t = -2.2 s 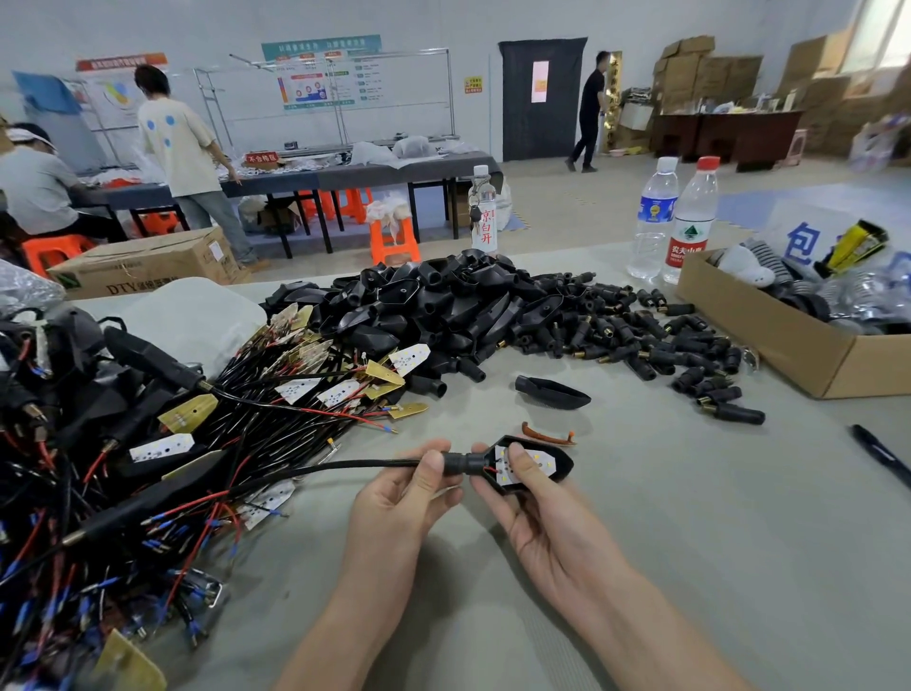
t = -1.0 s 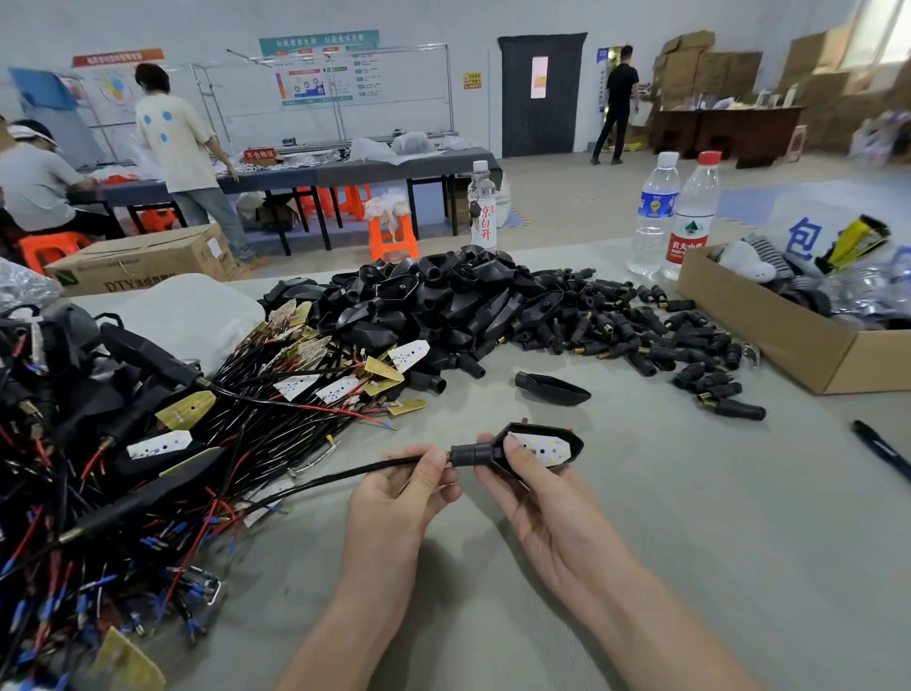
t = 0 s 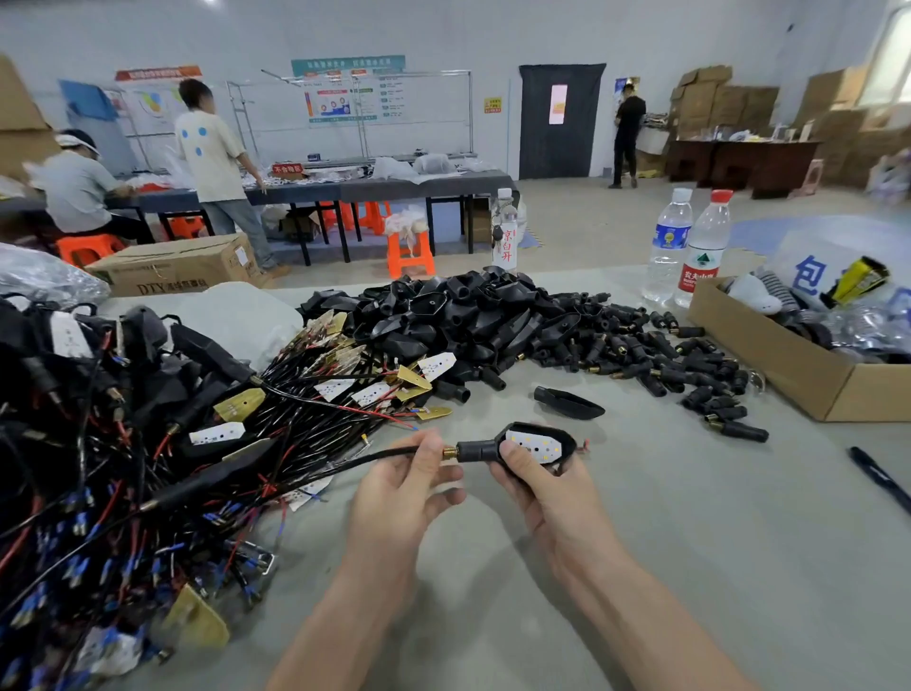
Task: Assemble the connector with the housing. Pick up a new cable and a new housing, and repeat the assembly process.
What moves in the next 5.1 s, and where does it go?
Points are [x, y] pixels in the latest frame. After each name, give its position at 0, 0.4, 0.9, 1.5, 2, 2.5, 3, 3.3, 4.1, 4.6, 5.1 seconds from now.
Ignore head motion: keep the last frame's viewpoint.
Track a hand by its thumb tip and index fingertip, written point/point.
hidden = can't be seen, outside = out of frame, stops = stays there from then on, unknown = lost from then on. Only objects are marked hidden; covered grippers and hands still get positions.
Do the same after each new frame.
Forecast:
black turn signal with cable: [498, 450] [231, 325] outside hidden hidden hidden hidden hidden hidden hidden hidden
black turn signal with cable: [214, 474] [214, 474] [214, 474] [192, 469] [215, 271] [566, 446] [581, 472] [505, 358] hidden hidden hidden
cable with LED board: hidden hidden hidden hidden hidden hidden hidden hidden hidden [336, 309] [309, 194]
left hand: [435, 437]/[446, 442] [212, 305]/[238, 305] outside/[1, 287] [246, 463]/[233, 446] [246, 284]/[244, 274] [542, 489]/[567, 439] [528, 500]/[532, 456] [489, 406]/[489, 386] [276, 324]/[279, 306] [359, 285]/[364, 293] [256, 167]/[273, 160]
right hand: [503, 445]/[507, 434] [270, 412]/[316, 377] [277, 445]/[276, 413] [434, 424]/[425, 408] [509, 432]/[497, 415] [614, 419]/[516, 430] [579, 460]/[552, 460] [508, 406]/[523, 350] [503, 361]/[506, 334] [552, 372]/[548, 342] [482, 315]/[483, 285]

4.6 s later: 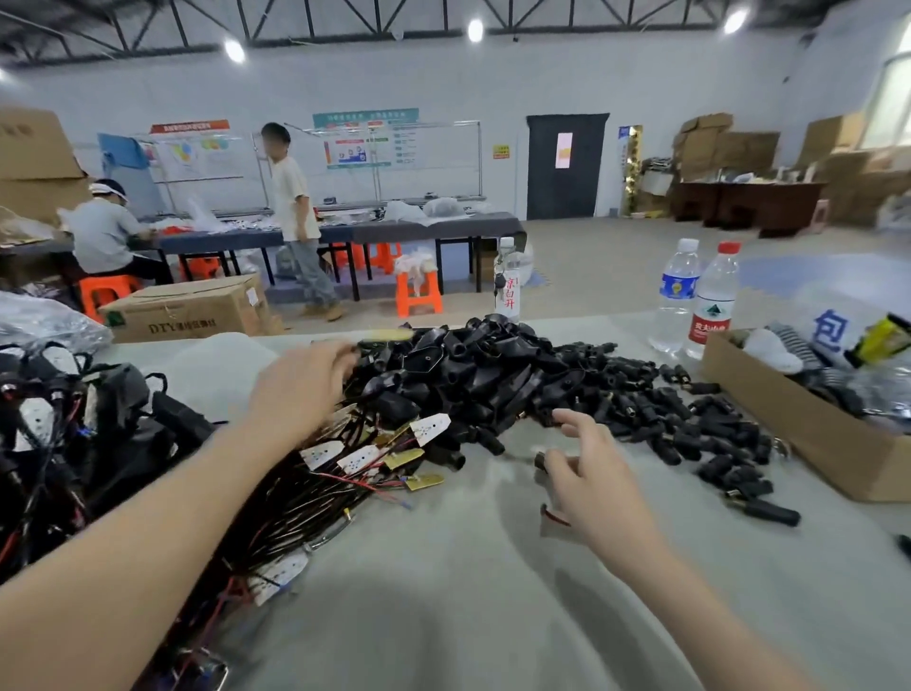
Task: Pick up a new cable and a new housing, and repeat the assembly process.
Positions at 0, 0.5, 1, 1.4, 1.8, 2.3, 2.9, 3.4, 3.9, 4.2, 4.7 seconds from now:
cable with LED board: [325, 373] [293, 264] [269, 325] [354, 407] [410, 536] [423, 530] [460, 570] [438, 543] [425, 527] [422, 514] [437, 534]
black plastic housing: hidden [484, 362] [471, 363] [562, 489] [594, 573] [611, 568] [636, 555] [584, 567] [567, 557] [568, 545] [554, 545]
left hand: [350, 349]/[356, 355] [239, 238]/[256, 232] [184, 322]/[202, 307] [262, 420]/[277, 412] [329, 512]/[350, 516] [324, 515]/[361, 520] [384, 513]/[401, 517] [324, 516]/[364, 527] [318, 521]/[348, 522] [318, 520]/[350, 519] [343, 519]/[370, 517]
right hand: [554, 446]/[550, 411] [480, 378]/[482, 345] [465, 365]/[463, 358] [539, 472]/[556, 498] [572, 530]/[574, 505] [639, 515]/[615, 518] [652, 522]/[643, 507] [607, 528]/[593, 509] [593, 538]/[580, 521] [601, 536]/[566, 511] [586, 540]/[563, 508]

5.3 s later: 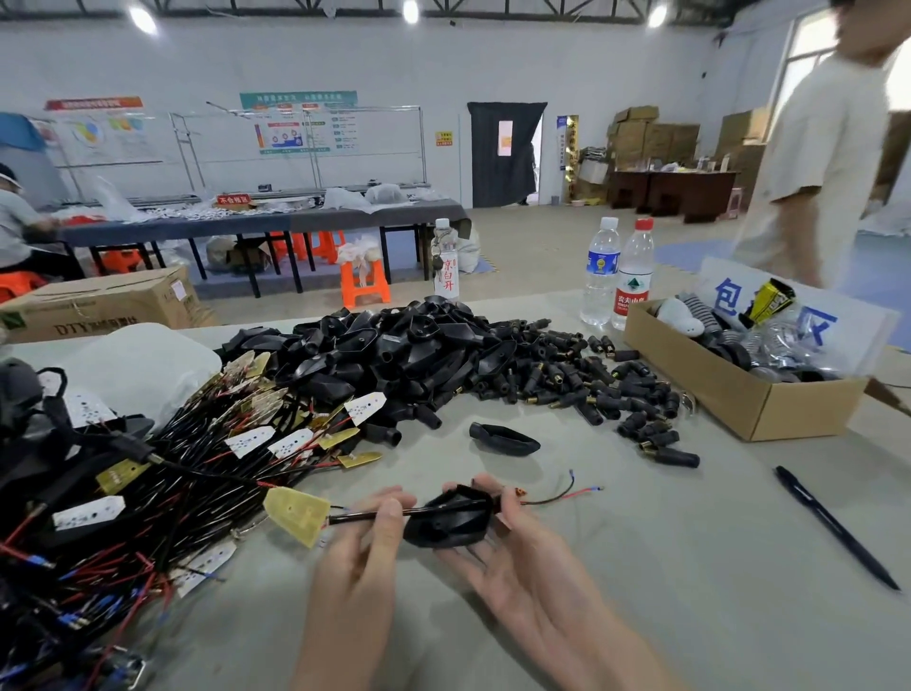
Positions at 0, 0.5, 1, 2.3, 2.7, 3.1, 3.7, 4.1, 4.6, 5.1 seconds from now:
cable with LED board: [434, 509] [477, 516] [502, 501] [504, 499] [506, 500] [528, 499] [535, 499] [533, 498] [562, 496] [569, 492]
black plastic housing: [451, 517] [454, 516] [482, 502] [472, 510] [468, 515] [453, 528] [455, 536] [447, 536] [451, 524] [448, 521]
left hand: [392, 504]/[419, 502] [448, 545]/[437, 505] [378, 505]/[388, 534] [409, 520]/[380, 499] [383, 511]/[371, 496] [388, 511]/[383, 497] [414, 525]/[403, 490] [416, 533]/[419, 511] [409, 531]/[438, 500] [419, 519]/[421, 519]
right hand: [491, 486]/[465, 480] [509, 486]/[471, 472] [536, 473]/[507, 460] [528, 473]/[499, 464] [522, 476]/[495, 472] [499, 489]/[466, 481] [492, 496]/[465, 488] [488, 493]/[462, 490] [490, 492]/[466, 489] [493, 491]/[467, 483]

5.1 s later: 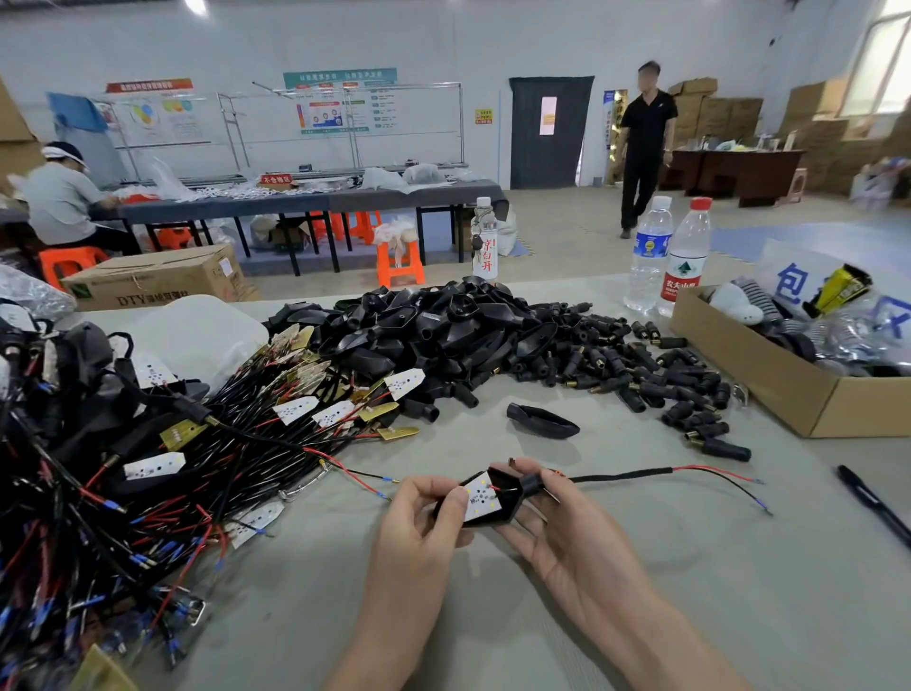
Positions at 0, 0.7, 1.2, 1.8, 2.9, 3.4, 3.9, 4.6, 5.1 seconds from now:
cable with LED board: [612, 477] [600, 477] [601, 469] [606, 469] [439, 478] [380, 566] [375, 584] [320, 588] [335, 580]
black plastic housing: [487, 497] [471, 516] [480, 513] [491, 506] [301, 491] [257, 566] [251, 568] [210, 578] [206, 577]
left hand: [459, 493]/[460, 493] [461, 493]/[456, 494] [478, 502]/[475, 487] [461, 518]/[476, 492] [281, 487]/[269, 464] [498, 516]/[500, 502] [471, 497]/[472, 506] [375, 462]/[391, 469] [399, 461]/[409, 465]
right hand: [533, 471]/[506, 462] [512, 481]/[481, 479] [529, 473]/[496, 471] [541, 467]/[508, 469] [583, 456]/[553, 457] [526, 465]/[491, 475] [534, 469]/[512, 468] [501, 397]/[494, 378] [546, 384]/[546, 379]

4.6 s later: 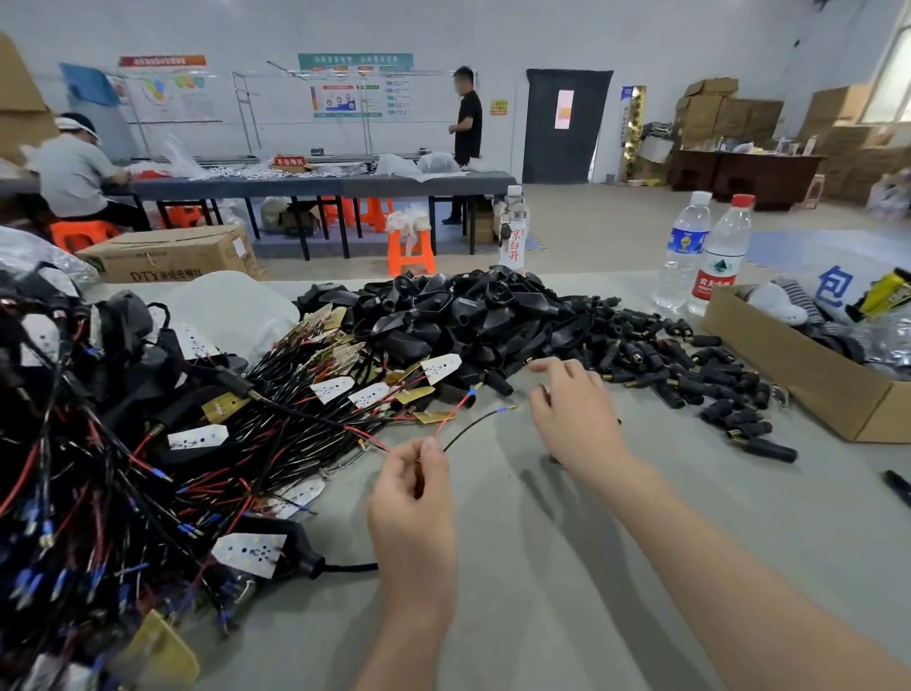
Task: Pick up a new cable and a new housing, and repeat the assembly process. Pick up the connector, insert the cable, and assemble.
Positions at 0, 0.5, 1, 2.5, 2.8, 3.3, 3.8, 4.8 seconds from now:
cable with LED board: [373, 566] [390, 558] [395, 557] [424, 562] [419, 566] [414, 566] [423, 561] [432, 569]
black plastic housing: [266, 550] [265, 549] [280, 547] [318, 553] [313, 558] [303, 558] [305, 555] [321, 557]
black connector with brass thread: hidden hidden hidden [617, 472] [607, 477] [603, 471] [588, 470] [572, 479]
left hand: [427, 443]/[441, 451] [450, 444]/[462, 448] [455, 446]/[464, 454] [520, 462]/[522, 460] [509, 461]/[510, 457] [501, 459]/[505, 461] [520, 475]/[527, 471] [535, 472]/[536, 491]
right hand: [544, 385]/[535, 366] [586, 375]/[584, 371] [640, 385]/[651, 358] [626, 448]/[593, 433] [605, 463]/[576, 449] [601, 470]/[580, 449] [603, 461]/[593, 432] [607, 455]/[554, 443]

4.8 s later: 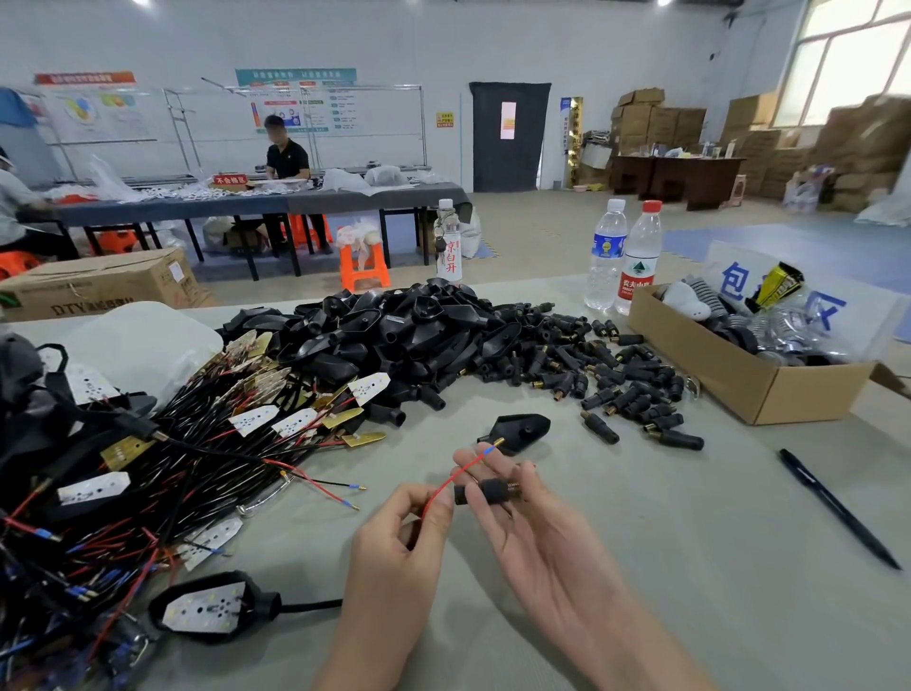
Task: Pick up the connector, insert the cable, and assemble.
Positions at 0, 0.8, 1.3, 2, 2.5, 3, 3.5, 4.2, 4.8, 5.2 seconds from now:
cable with LED board: [340, 603] [410, 574] [411, 576] [415, 578] [416, 579] [396, 594] [361, 598] [355, 602] [351, 585] [347, 584]
black plastic housing: [214, 607] [236, 610] [243, 608] [244, 607] [240, 609] [234, 612] [225, 621] [211, 624] [230, 618] [243, 611]
black connector with brass thread: [485, 492] [510, 490] [515, 488] [513, 488] [511, 489] [504, 489] [503, 492] [495, 488] [506, 487] [507, 489]
left hand: [445, 489]/[450, 507] [424, 481]/[416, 535] [426, 503]/[433, 535] [432, 508]/[447, 532] [432, 502]/[453, 520] [447, 504]/[461, 530] [450, 501]/[458, 520] [457, 507]/[462, 504] [464, 517]/[471, 516] [469, 526]/[465, 508]
right hand: [516, 464]/[470, 457] [548, 452]/[502, 441] [554, 453]/[506, 443] [550, 453]/[504, 442] [549, 453]/[501, 441] [543, 452]/[492, 442] [546, 455]/[493, 446] [530, 454]/[488, 451] [534, 454]/[490, 443] [530, 458]/[492, 443]

